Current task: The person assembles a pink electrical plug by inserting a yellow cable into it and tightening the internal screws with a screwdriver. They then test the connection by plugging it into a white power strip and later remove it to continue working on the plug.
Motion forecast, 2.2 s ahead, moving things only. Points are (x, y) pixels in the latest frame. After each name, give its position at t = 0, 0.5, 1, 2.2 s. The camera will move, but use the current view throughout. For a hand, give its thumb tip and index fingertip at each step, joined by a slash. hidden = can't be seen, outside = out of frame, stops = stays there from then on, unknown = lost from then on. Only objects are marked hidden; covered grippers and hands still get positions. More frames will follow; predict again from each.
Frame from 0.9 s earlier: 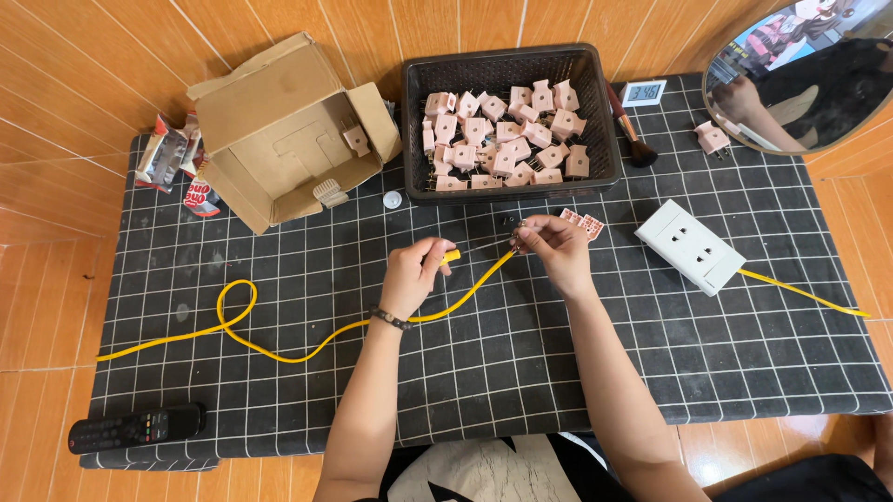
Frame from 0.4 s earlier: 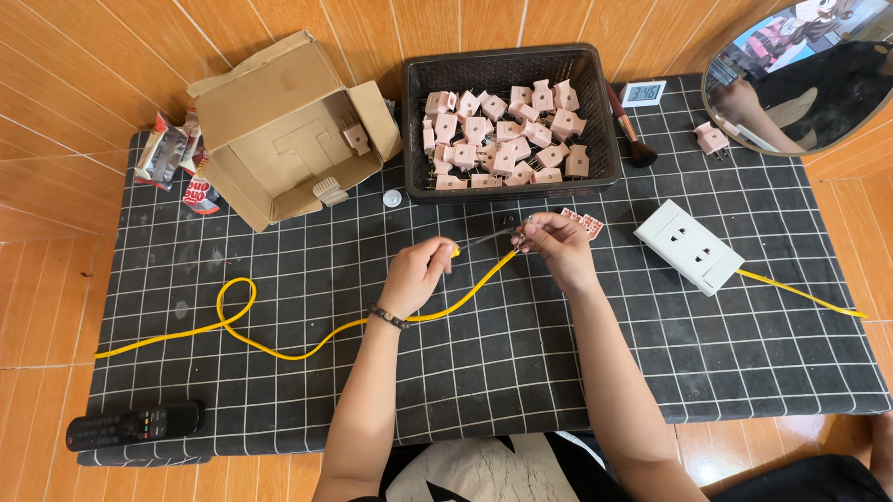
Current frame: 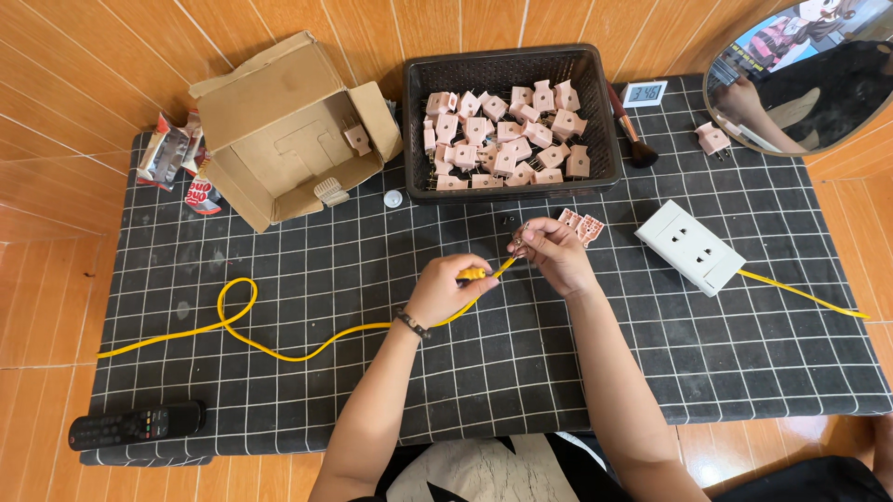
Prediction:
yellow-handled screwdriver: (484, 275) (492, 281) (460, 253) (424, 244)
small metal plug prong: (519, 237) (520, 236) (516, 243) (494, 264)
left hand: (495, 280)/(490, 269) (489, 285)/(491, 271) (459, 261)/(457, 251) (485, 266)/(492, 261)
right hand: (526, 231)/(524, 229) (526, 228)/(522, 227) (550, 210)/(551, 210) (497, 265)/(493, 247)

